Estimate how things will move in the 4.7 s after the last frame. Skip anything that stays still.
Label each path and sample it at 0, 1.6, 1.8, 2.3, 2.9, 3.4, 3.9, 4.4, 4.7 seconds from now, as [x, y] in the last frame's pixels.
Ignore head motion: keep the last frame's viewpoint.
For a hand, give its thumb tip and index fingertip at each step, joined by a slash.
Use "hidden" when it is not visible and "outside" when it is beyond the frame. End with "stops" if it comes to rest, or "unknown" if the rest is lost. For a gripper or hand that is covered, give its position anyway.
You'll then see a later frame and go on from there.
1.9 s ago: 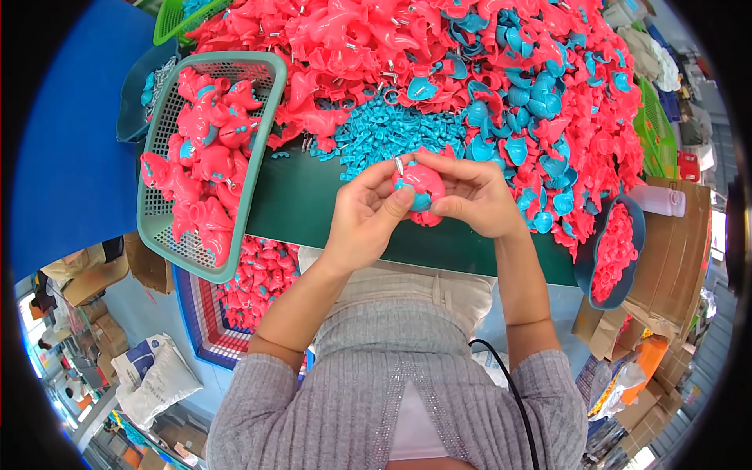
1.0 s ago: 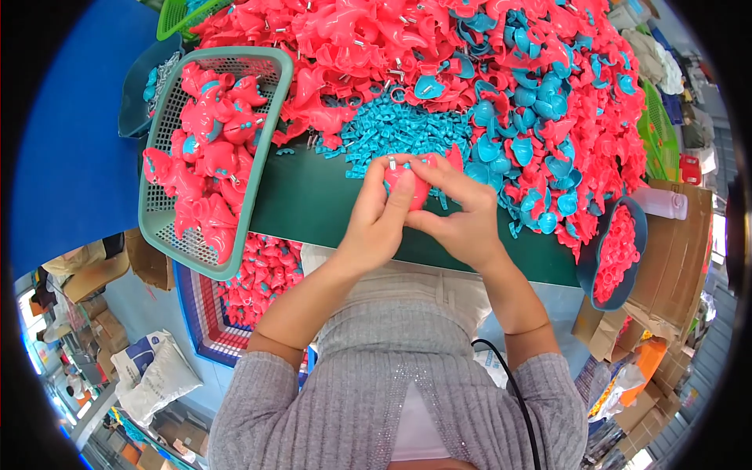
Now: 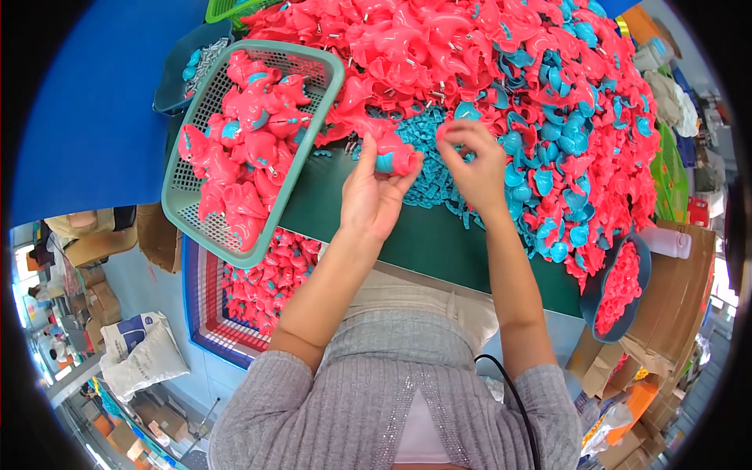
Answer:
pink and blue plastic toy: [392, 154] [419, 184] [418, 189] [434, 213] [291, 176] [281, 95] [307, 96] stops
small pink ring cap: [445, 133] [440, 225] [440, 227] [445, 243] hidden hidden hidden hidden hidden
left hand: [360, 136]/[392, 141] [419, 170]/[441, 176] [435, 186]/[418, 172] [426, 201]/[426, 188] [322, 168]/[290, 155] [288, 79]/[270, 50] [223, 168]/[208, 135] [202, 182]/[196, 155] [232, 193]/[221, 172]
right hand: [445, 146]/[446, 135] [432, 245]/[454, 219] [434, 243]/[453, 215] [422, 254]/[447, 221] [467, 230]/[465, 216] [443, 220]/[445, 216] [448, 223]/[450, 223] [448, 225]/[450, 226] [442, 228]/[444, 228]

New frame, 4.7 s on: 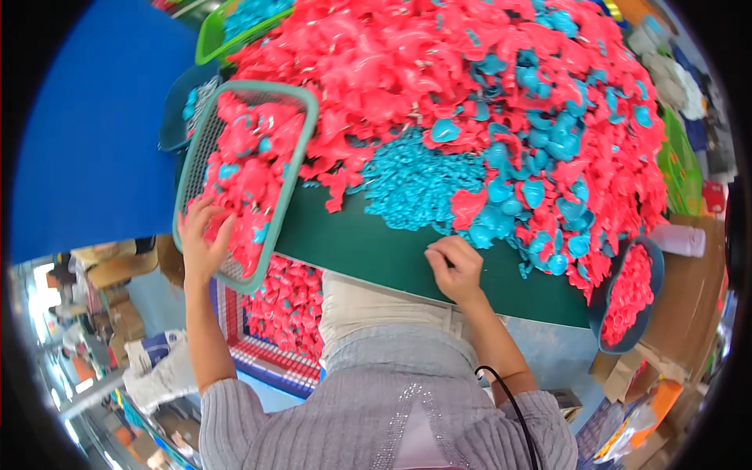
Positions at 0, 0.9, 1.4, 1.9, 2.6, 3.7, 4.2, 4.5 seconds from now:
pink toy shell with metal pin: hidden [334, 50] [387, 206] [398, 207] [433, 239] [400, 210] stops
small blue plastic insert: hidden hidden hidden hidden [443, 222] [402, 191] [414, 192] [409, 190]
left hand: [234, 225]/[223, 207] [361, 63]/[335, 36] [358, 180]/[401, 187] [373, 178]/[414, 190] [411, 206]/[443, 224] [372, 189]/[413, 194] [382, 188]/[421, 195] [378, 187]/[417, 194]
right hand: [431, 250]/[434, 249] [431, 245]/[435, 247] [435, 203]/[432, 198] [445, 195]/[442, 185] [450, 231]/[452, 222] [456, 144]/[457, 139] [448, 145]/[450, 140] [447, 144]/[449, 138]

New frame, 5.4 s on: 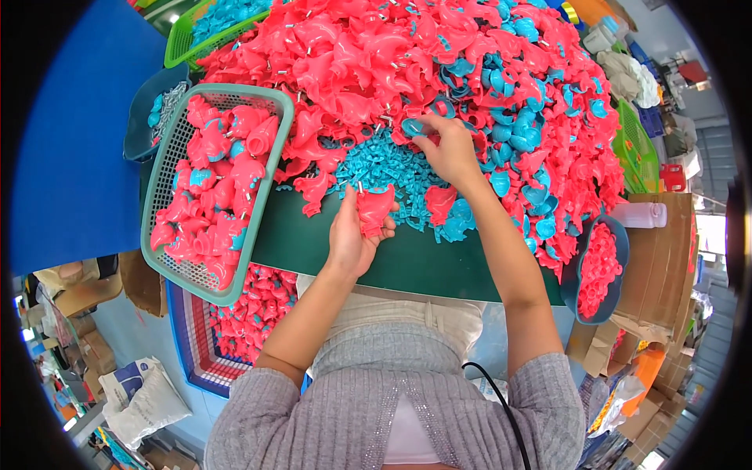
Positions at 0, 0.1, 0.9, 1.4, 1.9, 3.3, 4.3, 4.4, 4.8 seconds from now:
pink toy shell with metal pin: [375, 208] [375, 207] [385, 189] [419, 196] [438, 202] [407, 212] [382, 198] [382, 201] [387, 210]
small blue plastic insert: [376, 189] [376, 189] [386, 170] [421, 180] [436, 186] [408, 195] [376, 182] [377, 183] [382, 194]
blue ribbed oval piece: [414, 127] [412, 121] [413, 130] [420, 201] [429, 210] [397, 219] [369, 208] [370, 210] [376, 219]
pink toy half shell: hidden hidden hidden hidden hidden hidden [405, 151] [397, 145] [377, 151]
left hand: [346, 189]/[385, 193] [346, 188]/[385, 193] [361, 174]/[395, 171] [388, 180]/[424, 175] [402, 186]/[438, 181] [374, 194]/[412, 194] [347, 188]/[387, 180] [348, 189]/[388, 182] [353, 199]/[389, 193]
right hand: [420, 137]/[422, 124] [420, 133]/[421, 122] [421, 143]/[426, 138] [424, 218]/[427, 210] [438, 225]/[440, 217] [484, 141]/[490, 129] [446, 170]/[445, 156] [440, 163]/[437, 147] [518, 160]/[545, 144]

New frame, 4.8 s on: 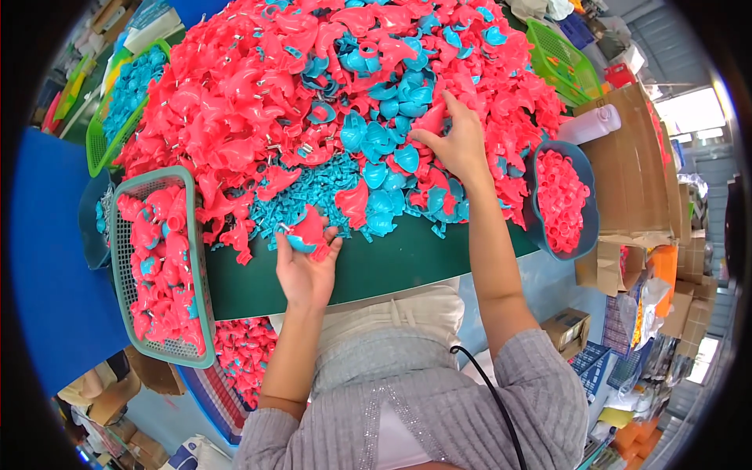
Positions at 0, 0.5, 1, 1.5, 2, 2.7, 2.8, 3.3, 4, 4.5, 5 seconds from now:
pink toy shell with metal pin: [309, 230] [310, 231] [303, 239] [342, 219] [339, 226] [337, 250] [336, 251] [337, 256] [289, 229] [291, 219] [285, 208]
small blue plastic insert: [298, 217] [301, 217] [293, 225] [335, 203] [332, 211] [336, 226] [337, 229] [340, 241] hidden hidden hidden
blue ribbed oval piece: [301, 243] [302, 244] [295, 250] [329, 233] [332, 242] [329, 256] [327, 257] [324, 271] [288, 246] [288, 236] [282, 227]
pink toy half shell: [430, 121] [400, 124] [272, 179] [272, 179] [272, 179] [272, 179] [272, 179] [272, 179] [272, 179] hidden hidden
pink toy half shell: hidden hidden [426, 147] [376, 229] [356, 216] [345, 250] [343, 251] [338, 257] [289, 229] [291, 219] [285, 208]
small pink ring cap: hidden hidden hidden hidden hidden hidden hidden hidden hidden [310, 167] [332, 166]
left hand: [274, 233]/[304, 214] [276, 232]/[309, 213] [271, 240]/[302, 220] [299, 213]/[341, 196] [301, 227]/[332, 205] [300, 230]/[343, 213] [301, 233]/[341, 215] [347, 257]/[336, 235] [262, 227]/[287, 213] [261, 216]/[291, 203] [252, 210]/[282, 190]
right hand: [422, 127]/[446, 98] [418, 113]/[411, 111] [416, 153]/[427, 133] [385, 218]/[367, 207] [358, 223]/[354, 200] [351, 286]/[336, 245] [350, 286]/[335, 245] [350, 234]/[336, 223] [320, 134]/[323, 122] [318, 167]/[323, 161] [332, 178]/[332, 156]

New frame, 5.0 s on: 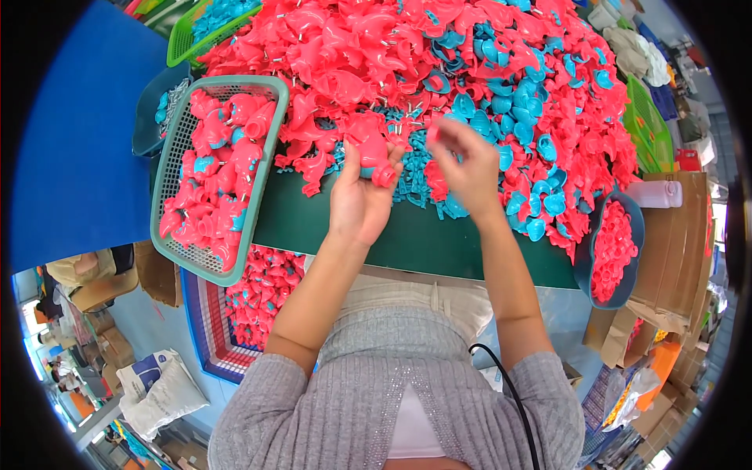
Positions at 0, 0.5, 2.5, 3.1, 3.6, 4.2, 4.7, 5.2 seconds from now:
pink toy shell with metal pin: [375, 155] [391, 163] [235, 172] hidden hidden hidden hidden hidden
blue ribbed oval piece: [365, 173] [384, 184] hidden hidden hidden hidden hidden hidden
pink toy half shell: [375, 155] [391, 163] [235, 172] hidden hidden hidden hidden hidden
small pink ring cap: [434, 134] [407, 191] [261, 182] hidden hidden hidden hidden hidden
pink toy half shell: hidden hidden [423, 111] [364, 205] [372, 204] [395, 211] [404, 216] [381, 213]
small blue plastic insert: hidden hidden hidden hidden [393, 167] [400, 196] [412, 194] [384, 196]
left hand: [342, 145]/[377, 138] [355, 156]/[393, 151] [227, 180]/[232, 155] [365, 193]/[368, 189] [377, 198]/[380, 195] [403, 204]/[407, 203] [412, 207]/[416, 205] [387, 207]/[388, 200]
right hand: [431, 144]/[437, 124] [411, 206]/[420, 183] [434, 107]/[436, 100] [391, 181]/[393, 172] [392, 169]/[397, 165] [414, 205]/[408, 195] [421, 206]/[422, 195] [441, 204]/[445, 194]

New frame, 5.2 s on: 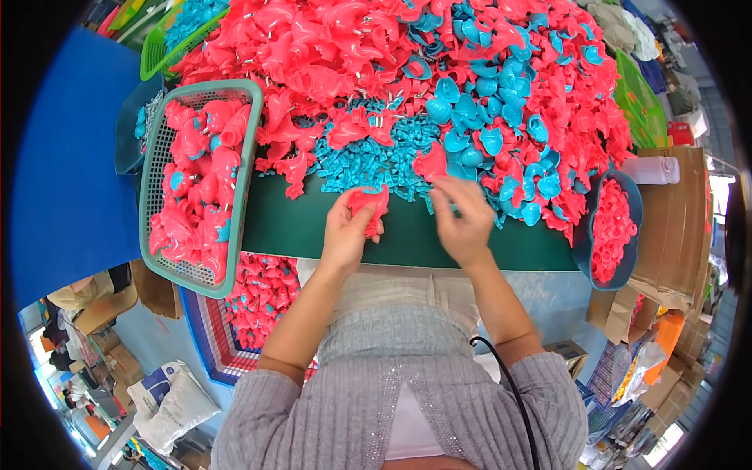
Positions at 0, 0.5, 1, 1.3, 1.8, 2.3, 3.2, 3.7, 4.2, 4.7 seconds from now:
pink toy half shell: [370, 208] [382, 201] [411, 199] [410, 200] [412, 203] [413, 205] [400, 216] [408, 212] [413, 222] [386, 213]
small blue plastic insert: [372, 190] [383, 183] [410, 184] [410, 184] [414, 187] [416, 193] [403, 197] [416, 196] [402, 195] [389, 193]
blue ribbed oval piece: hidden [454, 193] [404, 208] [405, 207] [404, 211] [400, 213] [386, 220] [394, 212] [399, 225] [371, 214]
small metal pin: hidden hidden hidden hidden hidden hidden [447, 178] [415, 186] [399, 201] [372, 188]
left hand: [376, 202]/[376, 194] [383, 192]/[388, 184] [375, 183]/[414, 181] [374, 185]/[415, 180] [377, 187]/[417, 183] [379, 189]/[419, 189] [377, 188]/[408, 199] [371, 175]/[415, 196] [374, 184]/[419, 201] [346, 180]/[395, 195]
right hand: [432, 195]/[435, 185] [457, 208]/[459, 201] [416, 223]/[414, 217] [414, 220]/[415, 215] [413, 223]/[415, 220] [412, 231]/[415, 223] [451, 179]/[449, 172] [424, 188]/[420, 176] [407, 202]/[407, 194] [532, 123]/[540, 114]

